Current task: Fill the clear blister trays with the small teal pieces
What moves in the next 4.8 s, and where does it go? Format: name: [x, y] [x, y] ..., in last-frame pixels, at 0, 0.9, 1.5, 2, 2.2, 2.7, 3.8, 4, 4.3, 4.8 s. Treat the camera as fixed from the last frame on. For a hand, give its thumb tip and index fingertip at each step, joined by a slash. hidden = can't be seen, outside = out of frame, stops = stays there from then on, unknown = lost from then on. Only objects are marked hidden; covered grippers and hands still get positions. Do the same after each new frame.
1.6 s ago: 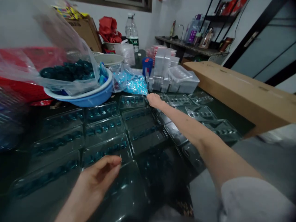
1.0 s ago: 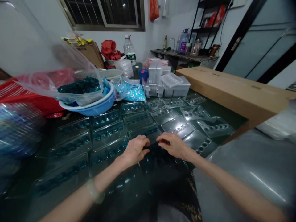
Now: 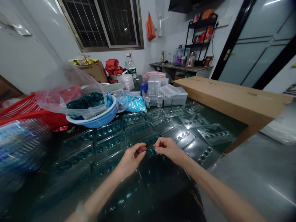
small teal piece: [153, 150] [147, 162] [143, 159] [151, 146] [154, 126] [151, 113] hidden hidden hidden hidden
small teal piece: hidden hidden hidden hidden hidden hidden [153, 166] [149, 164] [146, 161] [148, 157]
left hand: [147, 153]/[150, 146] [151, 168]/[148, 163] [142, 156]/[140, 161] [150, 145]/[148, 143] [147, 135]/[147, 134] [125, 142]/[125, 140] [151, 172]/[154, 169] [148, 163]/[151, 164] [144, 156]/[148, 158] [150, 163]/[151, 152]
right hand: [155, 150]/[156, 151] [152, 161]/[154, 161] [148, 165]/[145, 156] [154, 150]/[150, 146] [156, 126]/[154, 123] [149, 112]/[150, 110] [159, 171]/[155, 162] [154, 170]/[148, 160] [151, 163]/[149, 164] [153, 159]/[154, 162]

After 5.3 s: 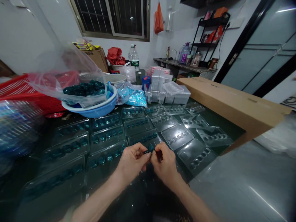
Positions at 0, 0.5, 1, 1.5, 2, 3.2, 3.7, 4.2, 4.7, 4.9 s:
small teal piece: [151, 149] [151, 150] [150, 147] [151, 155] hidden [168, 142] [156, 143] [154, 149] [153, 155] [152, 157]
left hand: [152, 153]/[148, 155] [149, 159]/[149, 164] [147, 156]/[145, 158] [148, 155]/[152, 156] [155, 151]/[150, 160] [152, 153]/[153, 155] [155, 149]/[156, 152] [156, 153]/[157, 147] [154, 158]/[152, 160] [152, 153]/[148, 152]
right hand: [155, 153]/[155, 154] [157, 150]/[156, 151] [157, 147]/[157, 148] [158, 154]/[152, 147] [156, 154]/[155, 160] [171, 145]/[167, 136] [158, 147]/[157, 144] [157, 149]/[155, 152] [154, 157]/[156, 160] [155, 157]/[156, 159]

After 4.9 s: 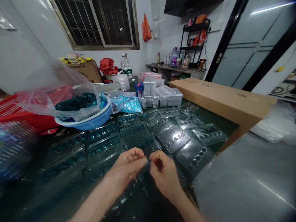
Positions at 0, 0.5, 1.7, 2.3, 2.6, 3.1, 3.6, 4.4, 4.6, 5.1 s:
small teal piece: [148, 163] [151, 159] [151, 115] [149, 114] [148, 114] hidden hidden hidden hidden hidden
left hand: [148, 160]/[144, 159] [149, 152]/[144, 156] [140, 131]/[139, 130] [127, 142]/[128, 144] [131, 144]/[132, 147] [142, 126]/[145, 124] [128, 133]/[131, 130] [144, 160]/[146, 159] [145, 158]/[145, 159] [144, 162]/[145, 162]
right hand: [152, 163]/[153, 165] [155, 158]/[155, 151] [152, 117]/[152, 116] [149, 113]/[149, 111] [148, 114]/[148, 112] [150, 115]/[150, 113] [145, 115]/[144, 113] [154, 144]/[150, 139] [149, 162]/[143, 152] [147, 163]/[144, 157]

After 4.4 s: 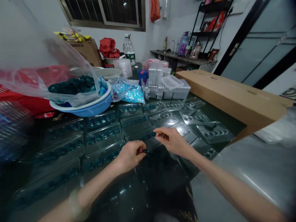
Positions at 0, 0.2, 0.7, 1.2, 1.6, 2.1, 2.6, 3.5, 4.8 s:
small teal piece: [144, 151] [148, 152] [147, 156] [152, 158] [151, 149] [156, 117] [157, 103] hidden hidden
left hand: [145, 153]/[147, 153] [147, 153]/[146, 154] [146, 158]/[148, 158] [147, 160]/[154, 160] [152, 148]/[149, 151] [152, 138]/[150, 149] [130, 135]/[132, 134] [145, 156]/[152, 152] [152, 148]/[151, 146]
right hand: [157, 138]/[152, 133] [151, 158]/[145, 147] [150, 160]/[146, 153] [157, 160]/[149, 153] [153, 153]/[152, 146] [153, 150]/[151, 148] [156, 100]/[156, 98] [156, 112]/[152, 107] [155, 147]/[151, 148]

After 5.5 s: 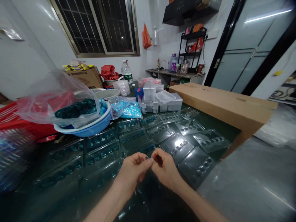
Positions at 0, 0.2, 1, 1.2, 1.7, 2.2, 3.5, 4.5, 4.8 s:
small teal piece: [149, 158] [150, 158] [152, 156] [154, 149] [157, 114] hidden hidden hidden hidden
left hand: [152, 158]/[148, 163] [150, 156]/[146, 166] [152, 149]/[151, 157] [153, 144]/[154, 150] [139, 146]/[140, 147] [138, 145]/[138, 147] [149, 177]/[149, 181] [142, 176]/[143, 183] [145, 176]/[149, 177]
right hand: [153, 163]/[153, 163] [152, 162]/[154, 164] [156, 158]/[150, 153] [159, 151]/[155, 148] [156, 114]/[157, 112] [156, 115]/[156, 113] [162, 167]/[155, 161] [162, 183]/[156, 180] [154, 183]/[148, 176]

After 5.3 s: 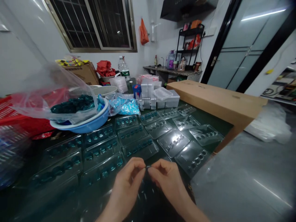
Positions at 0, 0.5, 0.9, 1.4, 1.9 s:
small teal piece: [148, 168] [147, 164] [147, 161] [150, 147] [150, 130]
left hand: [145, 170]/[147, 170] [148, 176]/[143, 175] [145, 156]/[145, 159] [145, 148]/[147, 148] [120, 166]/[122, 166]
right hand: [150, 168]/[151, 175] [149, 175]/[151, 183] [151, 167]/[148, 156] [154, 146]/[153, 144] [151, 129]/[150, 129]

